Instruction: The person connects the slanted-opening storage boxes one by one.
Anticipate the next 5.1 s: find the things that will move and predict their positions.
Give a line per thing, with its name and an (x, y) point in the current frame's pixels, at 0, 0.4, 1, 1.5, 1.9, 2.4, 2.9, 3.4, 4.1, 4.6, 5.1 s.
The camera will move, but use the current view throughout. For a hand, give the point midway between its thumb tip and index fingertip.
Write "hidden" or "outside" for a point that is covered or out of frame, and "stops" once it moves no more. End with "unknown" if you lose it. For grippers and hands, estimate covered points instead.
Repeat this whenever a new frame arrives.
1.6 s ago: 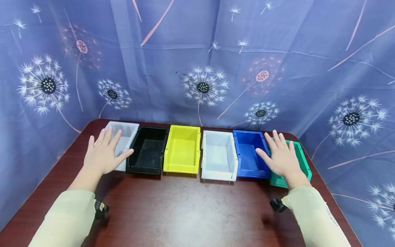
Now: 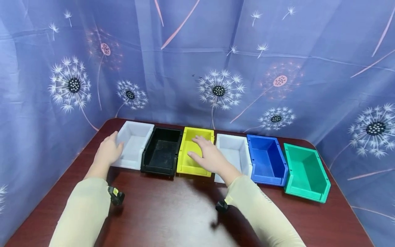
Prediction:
white storage box: (133, 144) (132, 144) (122, 146) (113, 148) (114, 147) (115, 148) (118, 150) (119, 150) (123, 150) stops
black storage box: (163, 152) (163, 152) (154, 154) (153, 155) (157, 154) (158, 153) (160, 143) (159, 140) (160, 134) stops
right hand: (192, 145) (175, 151) (164, 153) (171, 143) (174, 144) (175, 143) (173, 133) (172, 128) (173, 123) stops

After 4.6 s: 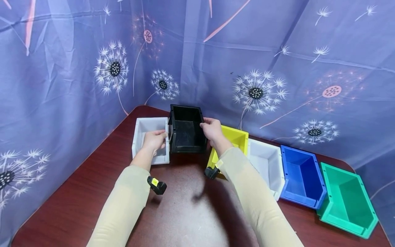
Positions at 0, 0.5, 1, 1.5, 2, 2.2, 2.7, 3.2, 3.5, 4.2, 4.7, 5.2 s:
black storage box: (188, 129) (189, 129) (189, 129) (188, 130) (189, 129) (188, 128) (187, 128) (186, 129) (188, 132) (189, 135) (188, 135) (187, 138)
left hand: (168, 131) (168, 131) (168, 131) (168, 132) (168, 131) (169, 131) (168, 128) (171, 125) (174, 126) (149, 123) (143, 131) (144, 132)
right hand: (203, 121) (204, 121) (204, 121) (204, 121) (204, 120) (204, 120) (204, 117) (203, 118) (196, 116) (176, 122) (172, 122) (173, 125)

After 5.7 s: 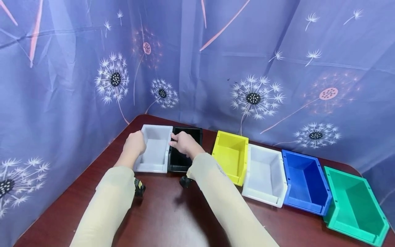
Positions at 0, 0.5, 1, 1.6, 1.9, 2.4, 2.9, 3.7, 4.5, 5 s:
yellow storage box: (230, 157) (230, 157) (230, 157) (230, 157) (229, 157) (228, 158) (226, 152) (223, 147) stops
left hand: (143, 141) (143, 135) (172, 134) (175, 138) (177, 137) (176, 136) stops
right hand: (172, 138) (173, 140) (195, 137) (236, 135) (249, 143) (246, 145) (243, 137) (243, 134) stops

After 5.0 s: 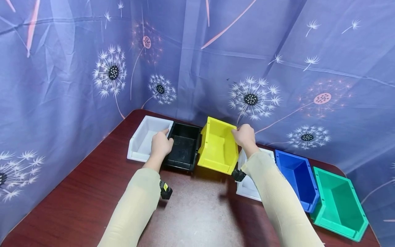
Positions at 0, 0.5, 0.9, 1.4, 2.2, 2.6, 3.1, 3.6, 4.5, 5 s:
yellow storage box: (218, 145) (218, 147) (218, 144) (217, 144) (214, 144) (215, 143) (214, 143) (212, 146) (211, 149) (211, 151)
left hand: (172, 133) (172, 133) (172, 133) (184, 131) (201, 136) (175, 129) (168, 130) stops
right hand: (239, 133) (239, 135) (237, 132) (234, 132) (216, 124) (202, 130) (201, 131) (200, 134) (200, 138) (200, 139)

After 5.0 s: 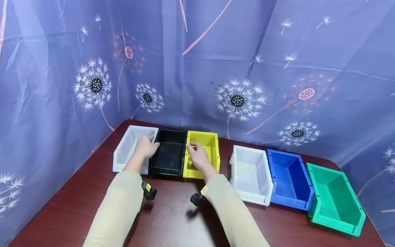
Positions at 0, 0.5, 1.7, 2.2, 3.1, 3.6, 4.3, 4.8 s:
white storage box: (135, 149) (143, 147) (143, 147) (147, 145) (146, 148) (148, 146) stops
yellow storage box: (202, 155) (202, 156) (209, 160) stops
white storage box: (251, 174) (251, 174) (251, 174) (247, 175) (250, 166) (249, 158) stops
left hand: (157, 138) (167, 134) (196, 148) stops
right hand: (190, 144) (192, 141) (263, 161) (261, 161) (271, 151) (269, 145) (267, 142) (266, 142)

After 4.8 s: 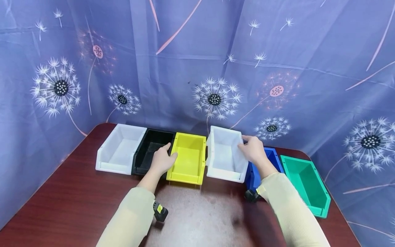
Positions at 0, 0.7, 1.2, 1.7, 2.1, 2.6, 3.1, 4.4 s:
right hand: (243, 139) (243, 138) (240, 140) (223, 137) (213, 137) (211, 144) (210, 148) (209, 147)

